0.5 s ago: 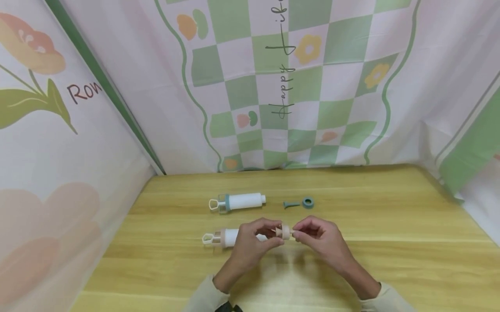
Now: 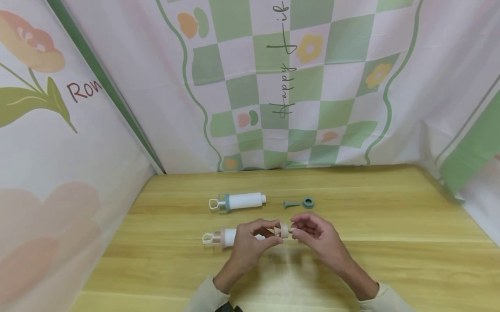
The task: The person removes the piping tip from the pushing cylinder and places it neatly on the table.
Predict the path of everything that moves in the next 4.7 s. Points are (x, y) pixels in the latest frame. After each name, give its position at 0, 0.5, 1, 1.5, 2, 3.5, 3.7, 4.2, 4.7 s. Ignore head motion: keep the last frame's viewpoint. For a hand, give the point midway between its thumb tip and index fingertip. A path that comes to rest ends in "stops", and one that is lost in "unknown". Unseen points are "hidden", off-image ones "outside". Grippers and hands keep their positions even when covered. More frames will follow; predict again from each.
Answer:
long pink piping tip: (286, 231) (285, 230) (284, 229) (284, 230) (283, 229) (292, 226) (294, 230) (299, 233) (297, 234)
pink screw ring: (284, 231) (284, 230) (287, 230) (291, 231) (297, 229) (317, 231) stops
right hand: (303, 226) (295, 228) (298, 229) (302, 229) (309, 227) (325, 227) (325, 228) (324, 232) (323, 232)

